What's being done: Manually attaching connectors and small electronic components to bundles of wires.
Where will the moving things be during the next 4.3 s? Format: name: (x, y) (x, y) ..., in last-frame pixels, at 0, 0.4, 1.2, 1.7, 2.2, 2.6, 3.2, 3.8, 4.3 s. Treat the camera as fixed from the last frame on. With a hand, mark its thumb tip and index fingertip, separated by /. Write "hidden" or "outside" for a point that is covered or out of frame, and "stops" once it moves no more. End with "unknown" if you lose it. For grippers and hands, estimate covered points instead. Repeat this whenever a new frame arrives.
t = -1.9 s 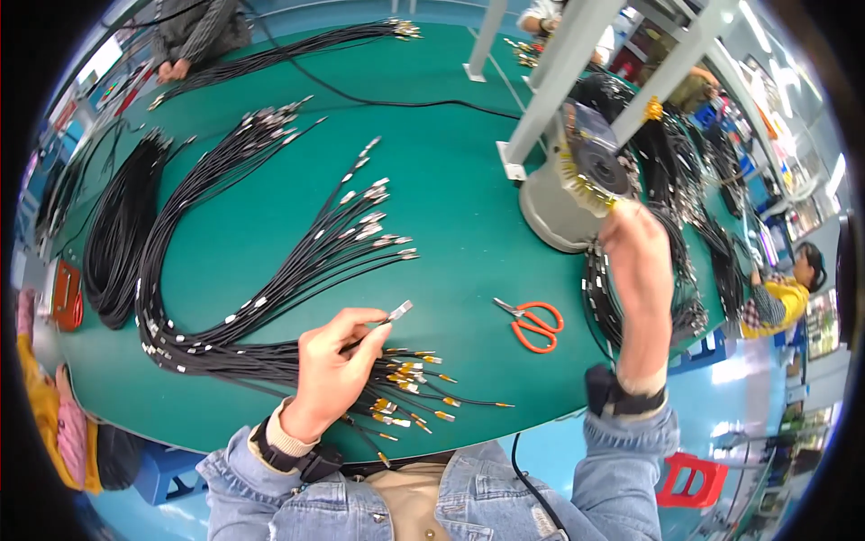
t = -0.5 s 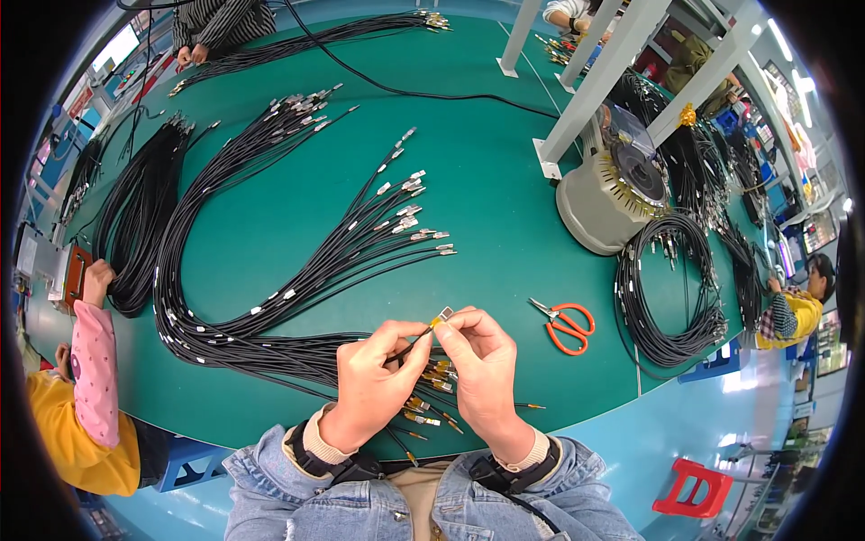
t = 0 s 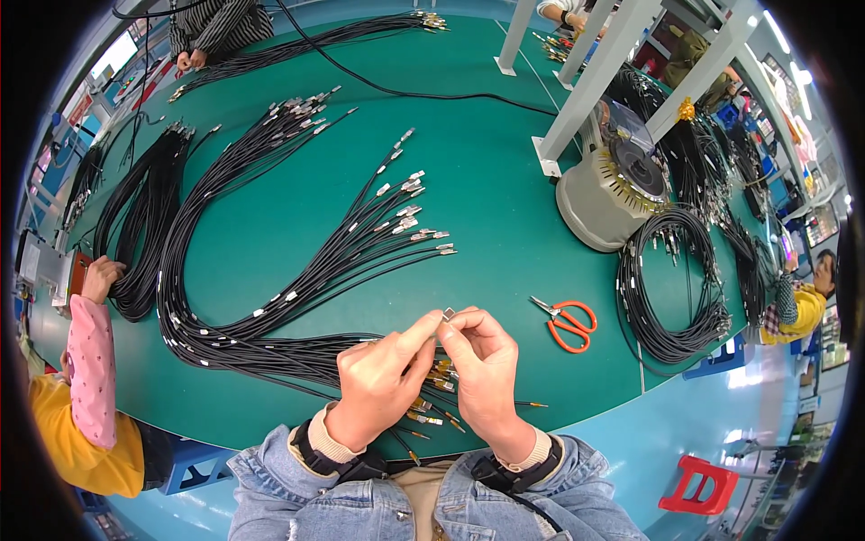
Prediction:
black cable with metal connector: (445, 316) (434, 313) (430, 325) (429, 325) (437, 320) (424, 326) (424, 327) (425, 333) (409, 348)
piece of yellow tape: (442, 322) (437, 326) (436, 324) (437, 322) (439, 324) (435, 324) (435, 326) (435, 329) (417, 344)
left hand: (425, 338)/(429, 310) (422, 334)/(425, 307) (425, 338)/(424, 312) (426, 341)/(425, 311) (425, 337)/(429, 312) (420, 333)/(420, 314) (417, 334)/(415, 334) (416, 335)/(416, 345) (398, 337)/(403, 377)
right hand: (441, 331)/(442, 330) (448, 335)/(447, 326) (443, 335)/(443, 335) (443, 332)/(444, 334) (442, 337)/(441, 336) (440, 341)/(435, 339) (437, 338)/(433, 338) (435, 339)/(432, 340) (416, 347)/(411, 332)

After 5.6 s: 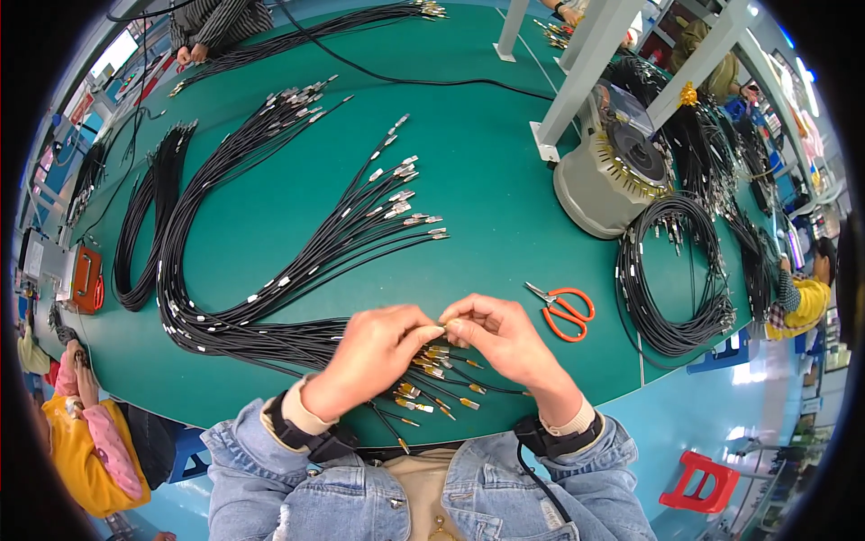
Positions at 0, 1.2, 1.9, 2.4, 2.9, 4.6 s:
black cable with metal connector: hidden (449, 300) (433, 313) stops
piece of yellow tape: hidden (645, 195) (441, 309) stops
left hand: (425, 327)/(423, 317) (445, 306)/(442, 300) (433, 321)/(430, 311) (432, 319)/(427, 310) unknown
right hand: (455, 319)/(446, 315) (648, 199)/(641, 204) (445, 322)/(445, 319) (445, 317)/(446, 316) (444, 316)/(446, 315) (440, 320)/(438, 319)

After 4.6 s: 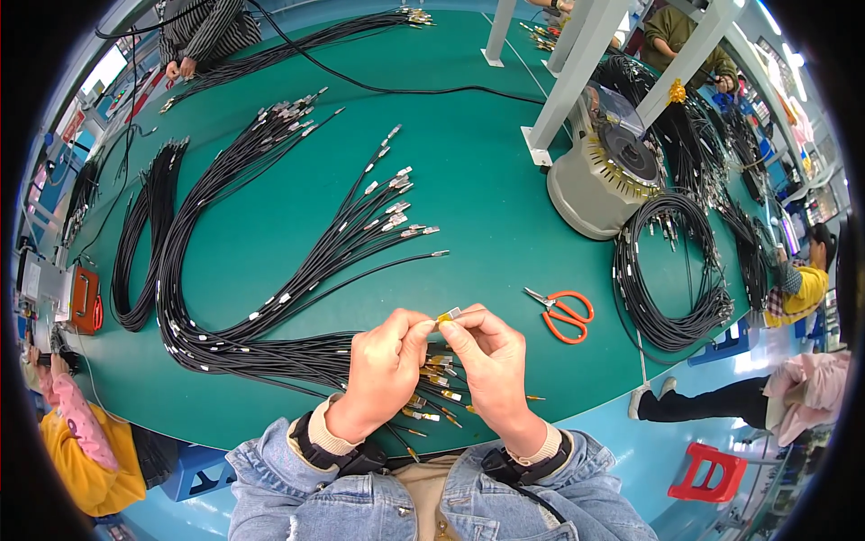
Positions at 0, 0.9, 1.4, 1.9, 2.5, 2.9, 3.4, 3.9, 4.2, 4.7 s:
black cable with metal connector: (437, 323) (436, 339) (451, 347) hidden hidden hidden hidden hidden hidden hidden
black cable with metal connector: (423, 256) (423, 256) (423, 256) (420, 267) (440, 285) (439, 309) (441, 313) (440, 314) (448, 309) (443, 303)
piece of yellow tape: (443, 319) (441, 339) (460, 348) hidden hidden hidden hidden hidden hidden hidden
piece of yellow tape: hidden hidden hidden (653, 183) (614, 222) (456, 317) (452, 307) (452, 309) (451, 312) (445, 310)
left hand: (426, 321)/(427, 330) (431, 332)/(439, 352) (443, 350)/(446, 333) (395, 274)/(395, 259) (430, 293)/(429, 286) (430, 317)/(426, 313) (431, 322)/(425, 323) (429, 325)/(429, 321) (424, 324)/(440, 304) (422, 316)/(432, 299)
right hand: (445, 329)/(443, 328) (449, 335)/(440, 330) (507, 314)/(498, 311) (660, 180)/(655, 184) (623, 223)/(616, 223) (455, 325)/(459, 320) (454, 317)/(460, 315) (453, 316)/(460, 313) (453, 322)/(456, 312) (447, 324)/(448, 319)

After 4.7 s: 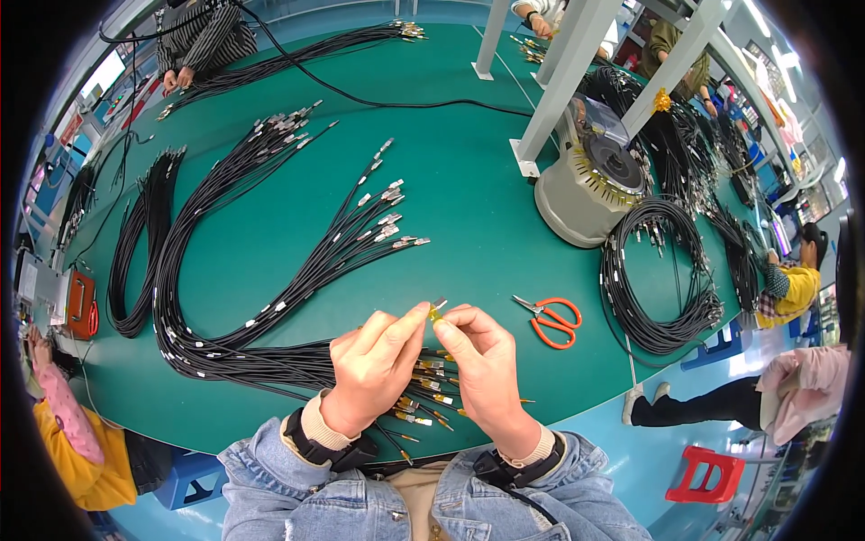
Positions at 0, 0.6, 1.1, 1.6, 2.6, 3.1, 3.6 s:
black cable with metal connector: (434, 310) (426, 320) (426, 320) (431, 323) (442, 338) hidden hidden
left hand: (413, 322)/(423, 306) (420, 326)/(417, 323) (422, 325)/(416, 325) (422, 327)/(422, 333) (441, 335)/(446, 353) (388, 263)/(385, 250) (407, 279)/(403, 269)
right hand: (438, 330)/(439, 325) (437, 330)/(435, 329) (437, 333)/(434, 330) (438, 331)/(436, 329) (452, 334)/(443, 330) (516, 314)/(508, 307) (649, 200)/(644, 205)

